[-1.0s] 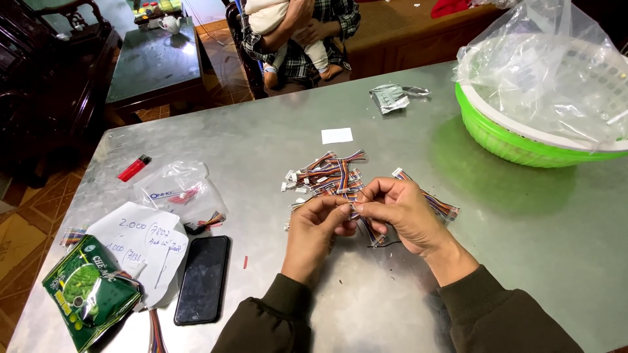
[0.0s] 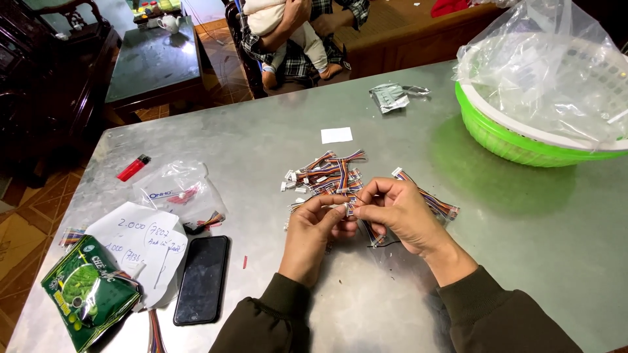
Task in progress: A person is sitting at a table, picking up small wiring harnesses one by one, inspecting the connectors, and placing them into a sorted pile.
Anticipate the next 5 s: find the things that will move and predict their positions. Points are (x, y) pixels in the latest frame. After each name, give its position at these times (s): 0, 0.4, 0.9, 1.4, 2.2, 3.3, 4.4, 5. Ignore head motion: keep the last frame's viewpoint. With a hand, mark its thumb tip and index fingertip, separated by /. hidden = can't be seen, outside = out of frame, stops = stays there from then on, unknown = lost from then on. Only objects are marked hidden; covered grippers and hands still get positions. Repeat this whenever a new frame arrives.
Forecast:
multicolored wire harness with white connector: (351, 209) (351, 208) (351, 207) (353, 210) (349, 208) (352, 209) (326, 239) (326, 239)
left hand: (344, 209)/(348, 198) (343, 211)/(346, 197) (344, 208)/(348, 198) (345, 211)/(349, 200) (343, 210)/(347, 198) (344, 210)/(348, 199) (311, 216)/(318, 210) (312, 217)/(317, 207)
right hand: (352, 216)/(364, 210) (351, 216)/(362, 210) (351, 214)/(362, 209) (356, 212)/(367, 208) (351, 216)/(359, 211) (354, 214)/(363, 211) (370, 212)/(370, 208) (377, 224)/(384, 231)

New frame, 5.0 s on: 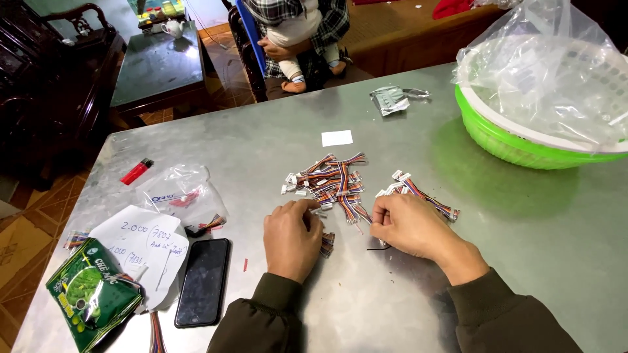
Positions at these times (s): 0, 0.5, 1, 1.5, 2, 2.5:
multicolored wire harness: (376, 229) (365, 193) (363, 201) (354, 204) (376, 195) (371, 190)
left hand: (312, 220)/(317, 210) (322, 225)/(323, 219) (357, 218)/(359, 223) (349, 213)/(356, 221) (323, 227)/(322, 220) (342, 215)/(339, 211)
right hand: (377, 227)/(384, 234) (369, 209)/(368, 186) (353, 208)/(357, 210) (354, 194)/(359, 195) (365, 192)/(370, 193) (363, 203)/(365, 197)

